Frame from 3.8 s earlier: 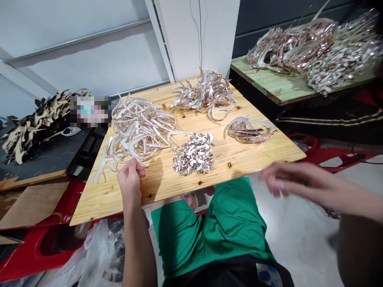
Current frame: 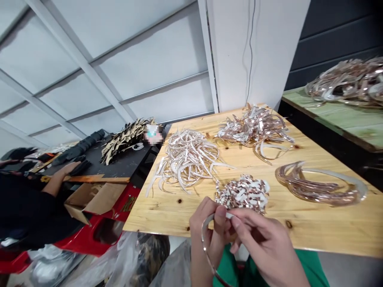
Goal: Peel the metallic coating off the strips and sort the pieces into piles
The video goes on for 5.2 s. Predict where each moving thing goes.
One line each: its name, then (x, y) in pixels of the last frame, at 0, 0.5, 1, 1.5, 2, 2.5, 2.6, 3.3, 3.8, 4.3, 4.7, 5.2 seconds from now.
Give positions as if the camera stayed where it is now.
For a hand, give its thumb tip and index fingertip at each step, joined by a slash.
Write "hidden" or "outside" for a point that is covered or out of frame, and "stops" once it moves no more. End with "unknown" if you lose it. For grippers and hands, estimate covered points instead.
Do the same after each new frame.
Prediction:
rose-gold coated white strip: (205, 231) (199, 257) (179, 225) (219, 225) (218, 258) (228, 255) (229, 253) (227, 219) (218, 220) (216, 227) (204, 220) (195, 227)
left hand: (221, 207)/(224, 227) (198, 217)/(203, 236) (196, 206)/(204, 215) unknown
right hand: (228, 223)/(223, 222) (202, 218)/(201, 231) (203, 210)/(196, 215) (239, 215)/(233, 221) (247, 228)/(241, 224) (251, 228)/(243, 229) (250, 227)/(245, 233) (239, 243)/(245, 261) (224, 239)/(228, 255) (229, 225)/(229, 236) (226, 216)/(221, 226) (203, 221)/(207, 239)

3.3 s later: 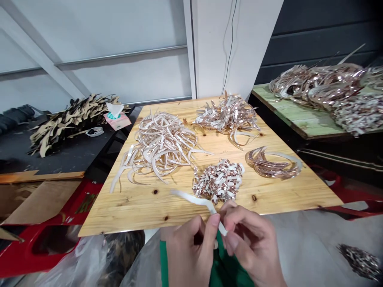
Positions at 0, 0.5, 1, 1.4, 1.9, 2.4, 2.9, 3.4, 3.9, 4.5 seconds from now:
rose-gold coated white strip: (208, 205) (198, 208) (197, 216) (184, 210) (173, 220) (185, 209) (194, 204) (193, 206) (189, 205) (192, 196)
left hand: (213, 215)/(210, 247) (200, 223)/(207, 237) (182, 210)/(197, 228) (163, 207)/(180, 225) (180, 210)/(185, 221) (174, 200)/(184, 216) (181, 190)/(181, 211) (186, 202)/(192, 218) (183, 193)/(188, 218) (166, 191)/(168, 206)
right hand: (222, 228)/(228, 243) (206, 226)/(210, 241) (212, 211)/(212, 222) (208, 202)/(202, 213) (182, 212)/(187, 229) (192, 197)/(194, 216) (213, 190)/(213, 214) (204, 188)/(207, 208) (210, 178)/(212, 198) (226, 184)/(219, 203)

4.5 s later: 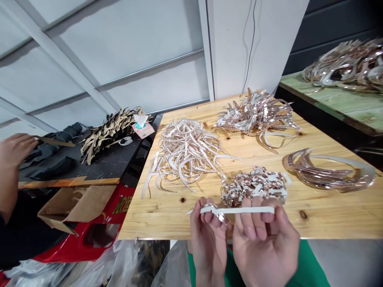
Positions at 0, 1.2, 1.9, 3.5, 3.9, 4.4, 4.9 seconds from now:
rose-gold coated white strip: (230, 210) (215, 218) (229, 221) (232, 219) (232, 216) (204, 218) (216, 226)
left hand: (199, 202)/(203, 218) (207, 214)/(218, 227) (197, 211)/(215, 234) (222, 215)/(228, 238) (195, 217)/(214, 224) (193, 213)/(206, 218) (206, 211)/(216, 227)
right hand: (276, 201)/(270, 224) (223, 209)/(226, 229) (252, 210)/(254, 233) (282, 188)/(292, 208) (293, 203)/(283, 224) (215, 226)/(222, 228) (229, 252)/(240, 243)

